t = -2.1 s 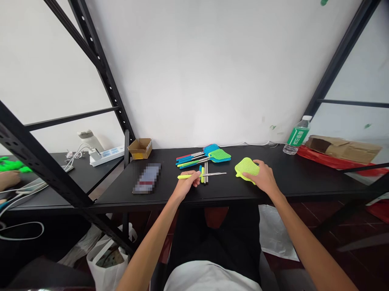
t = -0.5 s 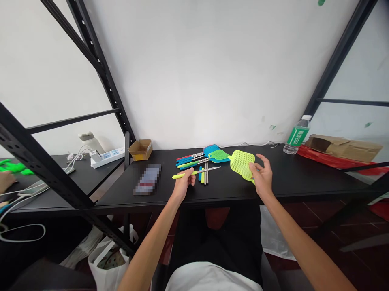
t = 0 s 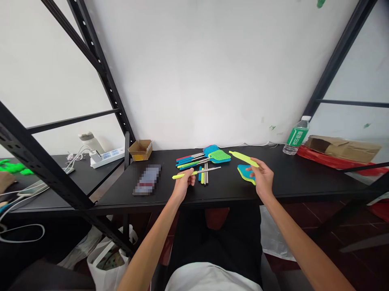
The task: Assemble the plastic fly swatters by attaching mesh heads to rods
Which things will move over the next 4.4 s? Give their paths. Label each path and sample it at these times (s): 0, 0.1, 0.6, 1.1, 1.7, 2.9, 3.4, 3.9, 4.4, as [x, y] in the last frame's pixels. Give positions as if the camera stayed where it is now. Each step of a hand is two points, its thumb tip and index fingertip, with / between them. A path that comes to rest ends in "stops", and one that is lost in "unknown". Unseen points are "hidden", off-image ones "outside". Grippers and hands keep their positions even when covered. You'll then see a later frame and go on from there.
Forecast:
yellow mesh swatter head: [245, 158] [246, 158] [248, 161] [245, 162] [241, 164] [241, 164] [240, 164] [236, 165] [235, 167]
right hand: [251, 165]/[251, 159] [254, 163]/[251, 160] [254, 163]/[253, 167] [250, 164]/[249, 166] [248, 165]/[247, 167] [247, 165]/[245, 168] [246, 165]/[245, 168] [245, 166]/[242, 161] [248, 169]/[244, 160]

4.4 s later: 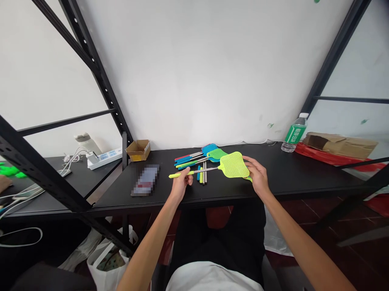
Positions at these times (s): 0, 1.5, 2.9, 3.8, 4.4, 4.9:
right hand: [247, 168]/[242, 159] [242, 166]/[241, 164] [245, 167]/[241, 157] [245, 164]/[242, 167] [245, 165]/[245, 174] [243, 166]/[242, 155]

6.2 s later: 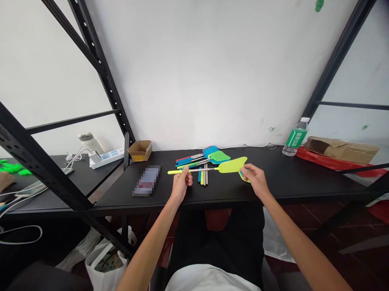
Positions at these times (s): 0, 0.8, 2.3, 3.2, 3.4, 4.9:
yellow mesh swatter head: [232, 166] [232, 166] [233, 177] [234, 173] stops
right hand: [241, 169]/[242, 170] [247, 168]/[241, 163] [243, 170]/[242, 159] [241, 171]/[239, 167] [240, 172]/[238, 168] [241, 169]/[239, 172]

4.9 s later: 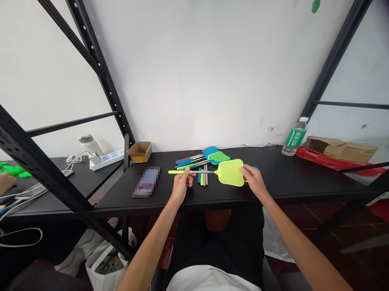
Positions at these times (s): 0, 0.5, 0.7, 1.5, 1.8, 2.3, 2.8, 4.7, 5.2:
right hand: [241, 169]/[238, 172] [242, 170]/[242, 160] [241, 171]/[241, 164] [239, 171]/[239, 171] [239, 171]/[239, 170] [239, 171]/[239, 162] [240, 170]/[239, 161] unknown

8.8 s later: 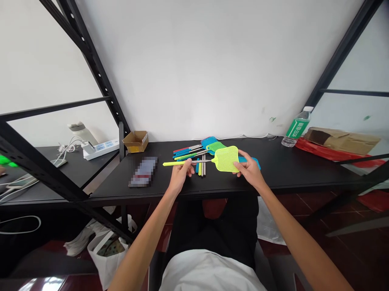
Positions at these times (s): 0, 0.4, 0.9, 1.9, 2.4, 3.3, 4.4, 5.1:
right hand: [234, 163]/[236, 151] [235, 163]/[234, 152] [234, 163]/[233, 154] [237, 161]/[235, 155] [236, 163]/[235, 154] [236, 161]/[234, 160] [235, 163]/[235, 161] [235, 163]/[237, 151]

